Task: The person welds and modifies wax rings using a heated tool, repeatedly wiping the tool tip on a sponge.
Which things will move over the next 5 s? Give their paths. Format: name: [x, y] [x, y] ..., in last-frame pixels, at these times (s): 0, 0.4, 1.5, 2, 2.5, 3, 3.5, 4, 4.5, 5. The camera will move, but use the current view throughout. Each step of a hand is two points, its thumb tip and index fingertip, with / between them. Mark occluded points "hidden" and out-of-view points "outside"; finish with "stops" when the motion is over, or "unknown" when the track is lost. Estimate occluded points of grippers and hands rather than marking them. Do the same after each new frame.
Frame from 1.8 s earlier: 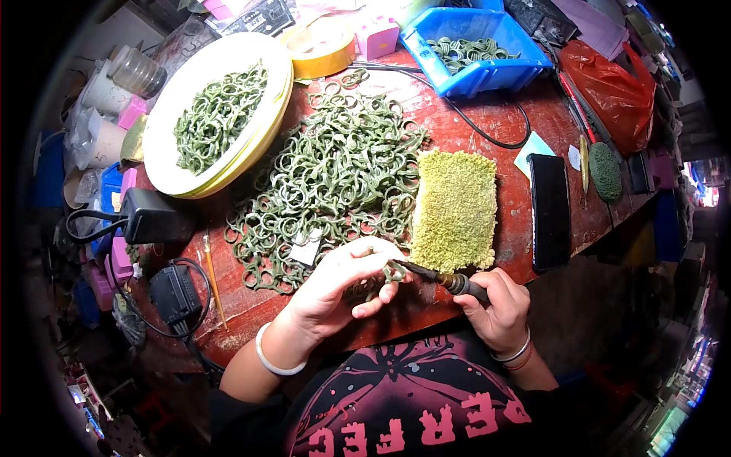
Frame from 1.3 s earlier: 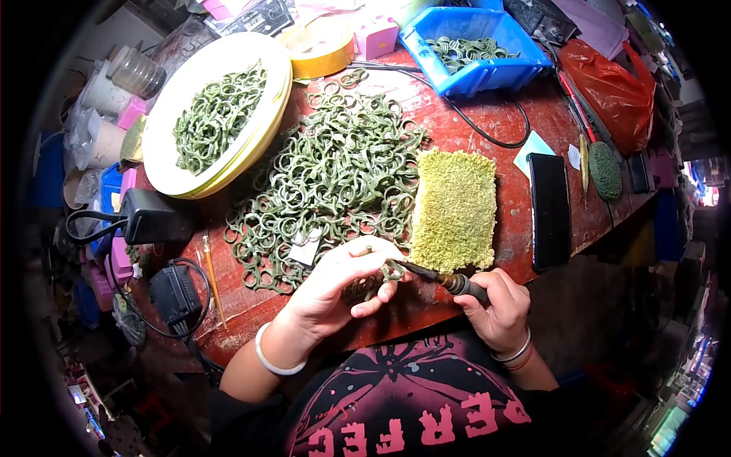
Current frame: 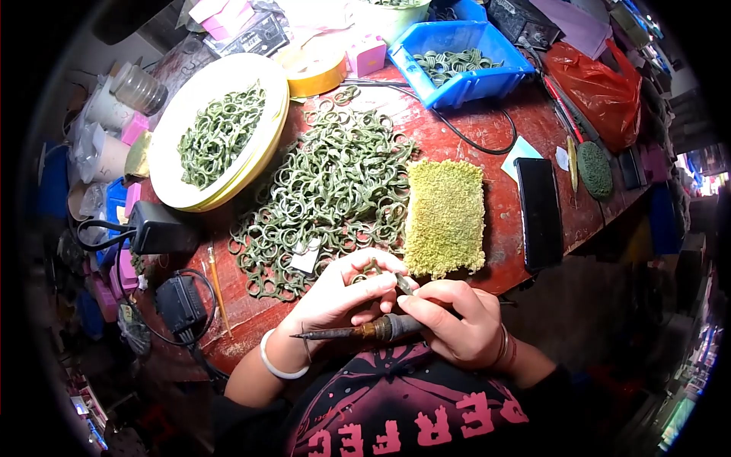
soldering iron with dark handle: [375, 329] [470, 276] [489, 259] [451, 286] [448, 286] [452, 286] [459, 287] [450, 287] [450, 287] [482, 264]
green wax ring: [403, 284] [395, 277] stops
small bunch of green wax rings: [365, 275] [360, 293] stops
left hand: [391, 279]/[398, 272] [378, 269]/[392, 265] [374, 260]/[392, 260] stops
right hand: [422, 317]/[407, 298] [462, 293]/[478, 265] [489, 276]/[504, 261] [446, 302]/[468, 288] [445, 301]/[468, 288] [448, 301]/[470, 287] [454, 300]/[478, 288] [446, 301]/[470, 288] [446, 301]/[470, 289] [478, 276]/[499, 274]

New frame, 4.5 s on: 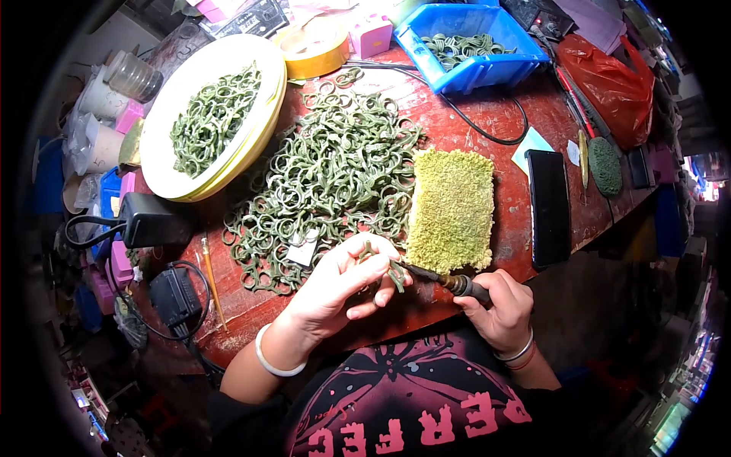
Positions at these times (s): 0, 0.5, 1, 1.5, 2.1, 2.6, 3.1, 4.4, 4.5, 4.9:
soldering iron with dark handle: [455, 283] [489, 260] hidden hidden [487, 273] [486, 259] [448, 282] [454, 279] [450, 279] [479, 259]
green wax ring: [396, 275] [395, 274] [396, 276] [397, 277] [395, 277] [392, 273] [402, 273] [381, 268] [382, 268] hidden
small bunch of green wax rings: [364, 291] [364, 290] [364, 292] [365, 293] [364, 294] [361, 290] [363, 272] [357, 288] [358, 288] [351, 268]
left hand: [381, 257]/[389, 256] [378, 254]/[391, 254] [381, 258]/[391, 256] [383, 259]/[393, 257] [381, 258]/[397, 261] [377, 252]/[401, 250] [380, 262]/[396, 247] [363, 253]/[393, 253] [363, 251]/[392, 254] [386, 261]/[382, 248]
right hand: [451, 298]/[476, 287] [484, 274]/[507, 271] unknown

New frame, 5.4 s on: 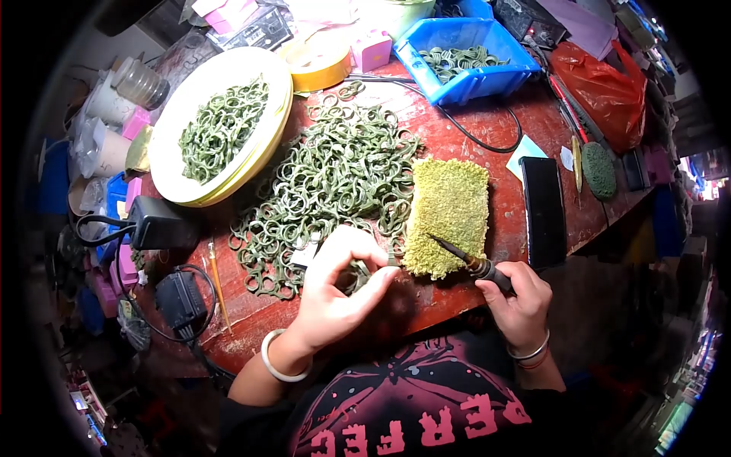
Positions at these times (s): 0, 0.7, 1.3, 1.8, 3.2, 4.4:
soldering iron with dark handle: [479, 266] [474, 277] [447, 281] [452, 280] [490, 261] [453, 286]
green wax ring: [391, 260] [391, 272] [388, 273] [395, 272] stops
small bunch of green wax rings: [353, 278] [364, 290] stops
left hand: [389, 270]/[380, 263] [374, 250]/[394, 257] [373, 251]/[393, 260] [377, 251]/[397, 256] [377, 262]/[397, 260] [383, 263]/[398, 261]
right hand: [475, 281]/[497, 273] [468, 290]/[492, 282] [445, 297]/[469, 286] [445, 299]/[465, 286] [490, 278]/[507, 262] [454, 300]/[474, 288]

